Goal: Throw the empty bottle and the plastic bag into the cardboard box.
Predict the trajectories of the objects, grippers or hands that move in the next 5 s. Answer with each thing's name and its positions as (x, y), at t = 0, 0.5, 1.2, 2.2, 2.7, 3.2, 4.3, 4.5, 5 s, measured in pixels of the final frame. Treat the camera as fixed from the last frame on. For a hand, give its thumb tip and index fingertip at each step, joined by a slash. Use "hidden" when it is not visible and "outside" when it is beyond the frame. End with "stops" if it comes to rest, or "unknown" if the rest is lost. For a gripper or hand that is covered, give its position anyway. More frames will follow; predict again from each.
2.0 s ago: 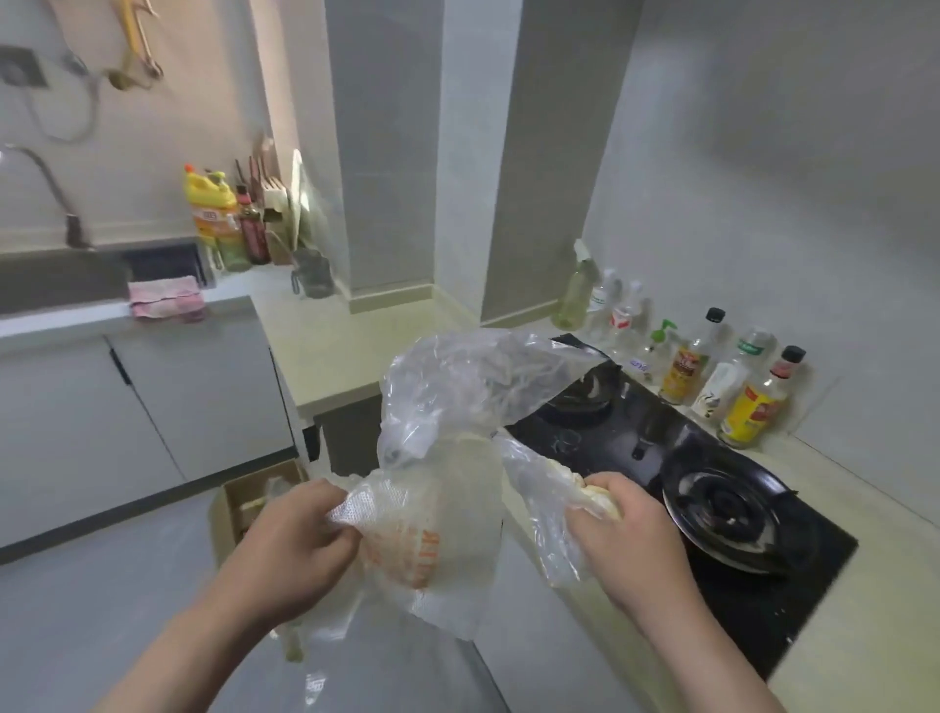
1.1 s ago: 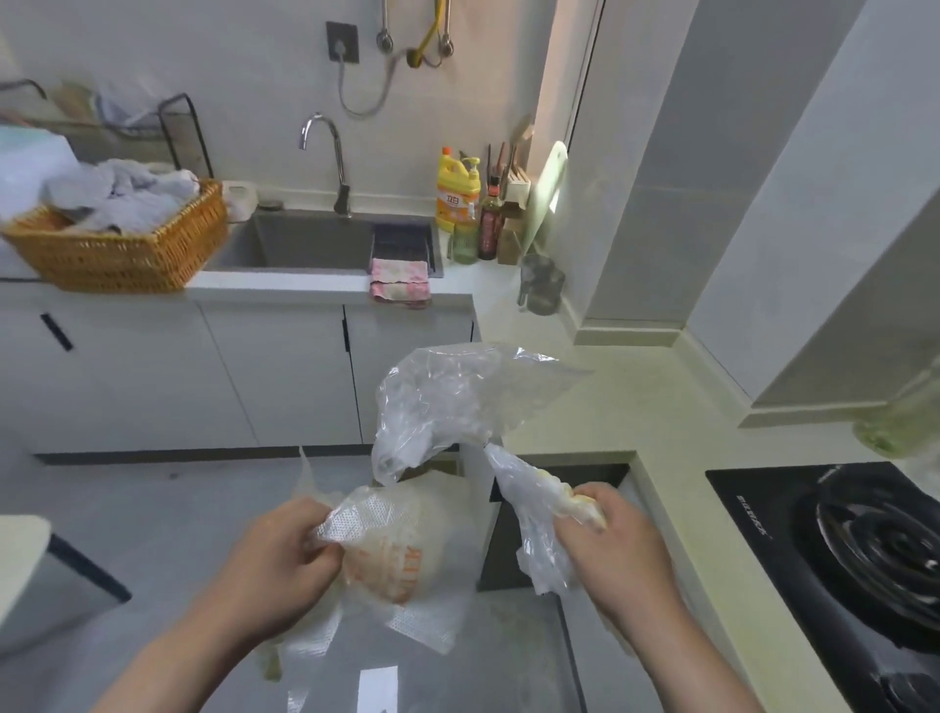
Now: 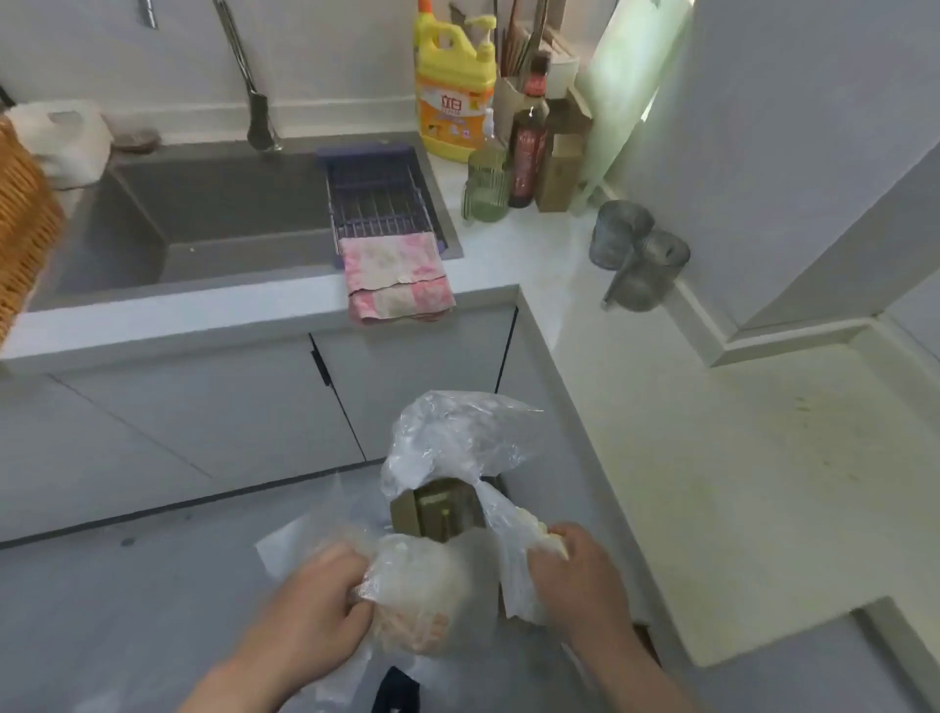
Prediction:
bunch of printed plastic wrappers: (404, 591) (433, 534) (451, 546) (451, 562) stops
crumpled clear plastic bag with tissue: (470, 463) (471, 476) (476, 501) stops
left hand: (358, 600)/(363, 599) (416, 548)/(413, 545) (447, 549)/(455, 544) (457, 534)/(463, 508) outside outside outside outside outside
right hand: (537, 554)/(536, 549) (496, 534)/(494, 534) (469, 545)/(484, 537) (495, 556)/(506, 535) outside unknown

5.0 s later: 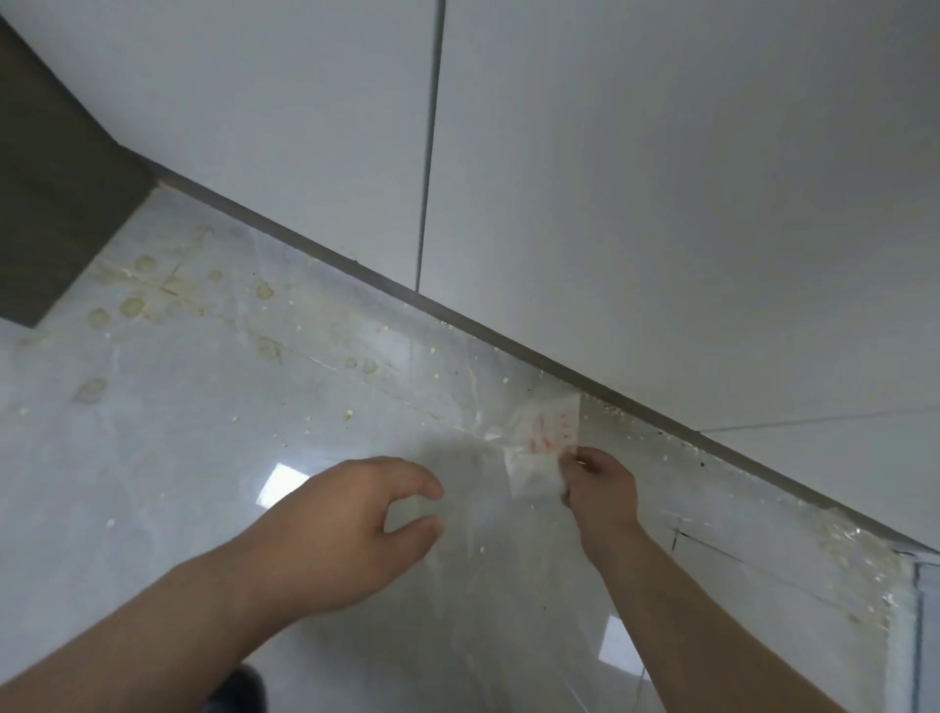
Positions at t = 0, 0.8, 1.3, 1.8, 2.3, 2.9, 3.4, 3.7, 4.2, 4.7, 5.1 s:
small clear plastic bag with orange print: (540, 441) hidden hidden hidden hidden outside outside outside outside hidden hidden

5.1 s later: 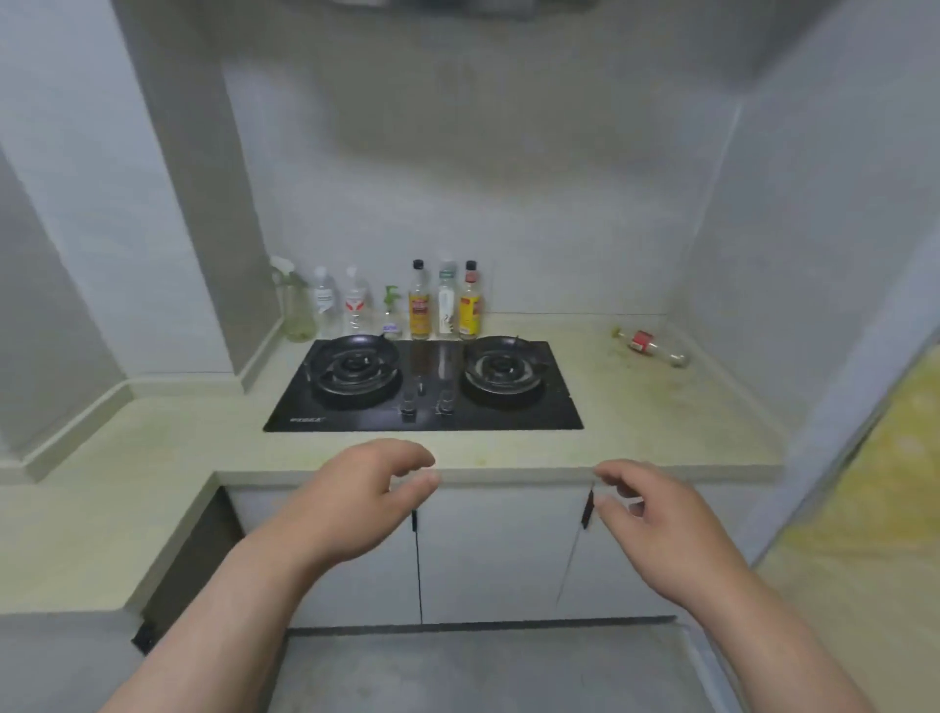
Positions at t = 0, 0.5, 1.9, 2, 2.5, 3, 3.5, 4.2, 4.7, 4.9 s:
empty plastic bottle with red label and yellow cap: (649, 345) (649, 345) (649, 345) (649, 345) (644, 346) (654, 336) (662, 342) (559, 416) (342, 572) (243, 640)
left hand: (437, 466)/(438, 456) (639, 394)/(639, 390) (656, 330)/(653, 333) (646, 317)/(640, 327) (615, 333)/(612, 336) (599, 344)/(596, 347) (601, 355)/(596, 357) (508, 496)/(511, 493) outside outside
right hand: (597, 497)/(586, 472) (789, 463)/(779, 442) (696, 346)/(696, 339) (685, 342)/(683, 335) (646, 345)/(653, 343) (652, 336)/(658, 333) (667, 348)/(664, 331) (578, 427)/(569, 400) (365, 592)/(345, 551) (273, 663)/(238, 631)

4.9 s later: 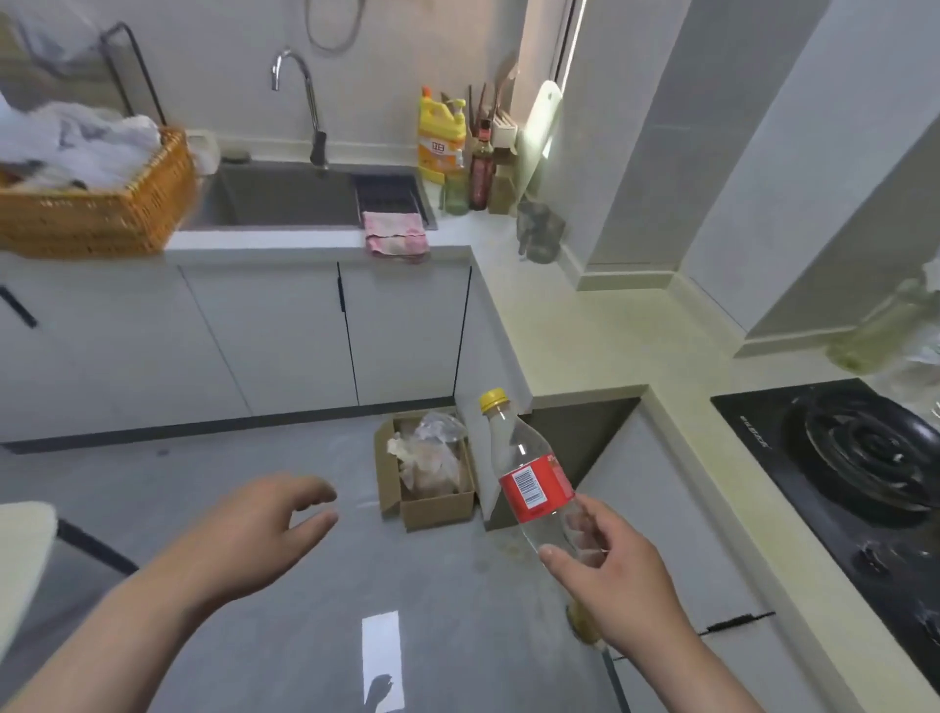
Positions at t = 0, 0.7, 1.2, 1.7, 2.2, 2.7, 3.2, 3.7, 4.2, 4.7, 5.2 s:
empty plastic bottle with red label and yellow cap: (546, 512) (461, 351) (434, 362) (432, 428) (428, 451) stops
left hand: (334, 507)/(339, 495) (350, 345)/(353, 345) (359, 354)/(359, 360) (370, 407)/(369, 413) (381, 443)/(379, 447) (383, 441)/(382, 446) (354, 373)/(355, 379) (365, 319)/(369, 322) (400, 305)/(403, 307) (385, 330)/(395, 330) (323, 255)/(325, 249)
right hand: (540, 553)/(551, 504) (457, 345)/(472, 324) (425, 359)/(435, 346) (421, 426)/(432, 419) (417, 447)/(428, 447) (419, 441)/(418, 437) (412, 375)/(416, 375) (415, 329)/(421, 331) (473, 342)/(477, 333) (480, 413)/(501, 390) (417, 313)/(437, 297)

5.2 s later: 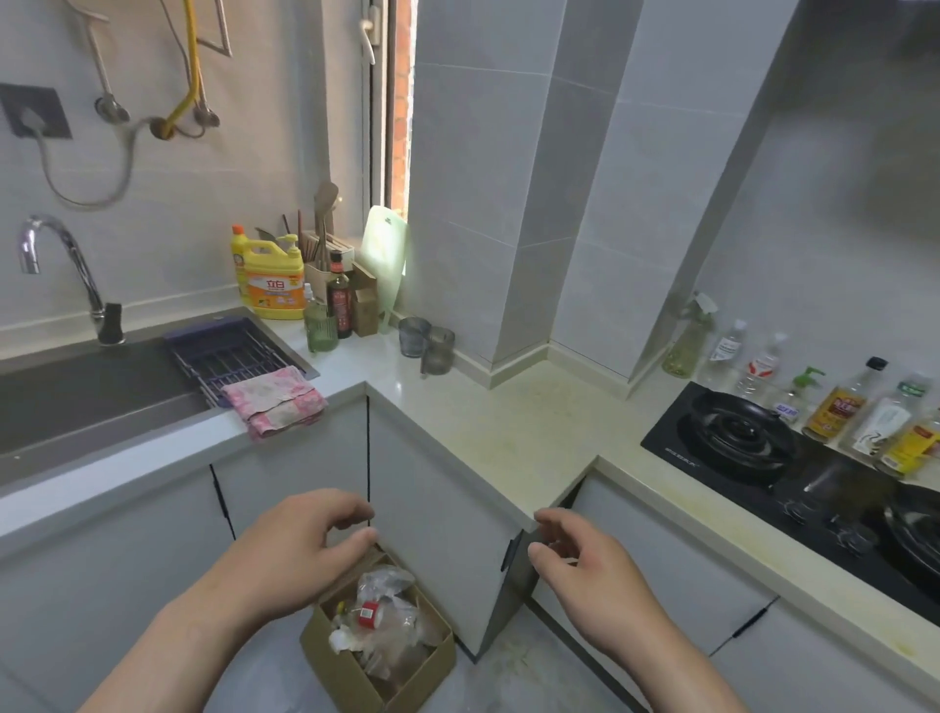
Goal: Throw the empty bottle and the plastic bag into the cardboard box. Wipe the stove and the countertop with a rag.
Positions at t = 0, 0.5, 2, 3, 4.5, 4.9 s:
pink and white rag: (275, 400) (275, 400) (281, 397) (273, 356) (467, 559) (596, 616)
left hand: (375, 525)/(378, 517) (300, 463)/(302, 456) (267, 372)/(278, 362) (263, 315)/(290, 321) (459, 491)/(469, 472) (591, 518)/(615, 526)
right hand: (531, 542)/(528, 509) (435, 454)/(438, 431) (303, 362)/(310, 358) (277, 327)/(282, 345) (510, 555)/(533, 553) (667, 624)/(687, 627)

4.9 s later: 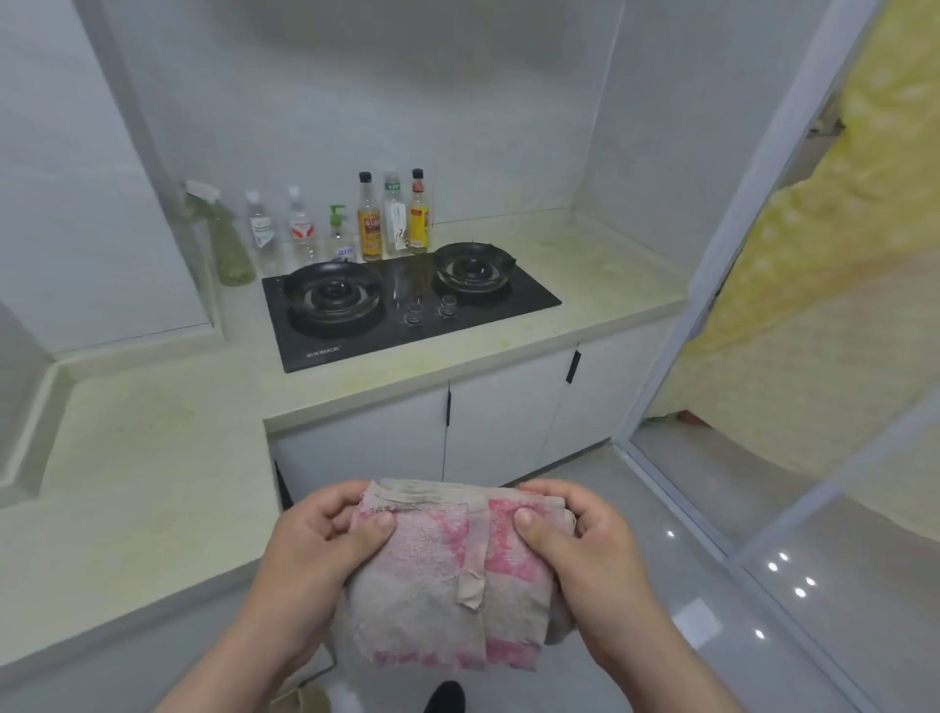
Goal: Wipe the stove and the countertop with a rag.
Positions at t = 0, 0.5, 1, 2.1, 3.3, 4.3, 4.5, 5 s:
pink and white rag: (455, 573) (498, 371) (573, 331) (637, 285) (596, 303) (597, 302) (587, 294) (569, 285)
left hand: (404, 538)/(400, 497) (467, 336)/(464, 339) (545, 314)/(547, 305) (612, 283)/(612, 275) (601, 320)/(584, 306) (607, 303)/(578, 296) (600, 287)/(569, 277) (588, 281)/(552, 271)
right hand: (508, 516)/(515, 498) (535, 353)/(536, 340) (607, 323)/(607, 310) (657, 281)/(652, 273) (612, 305)/(589, 299) (608, 287)/(592, 286) (597, 288)/(581, 285) (583, 286)/(563, 271)

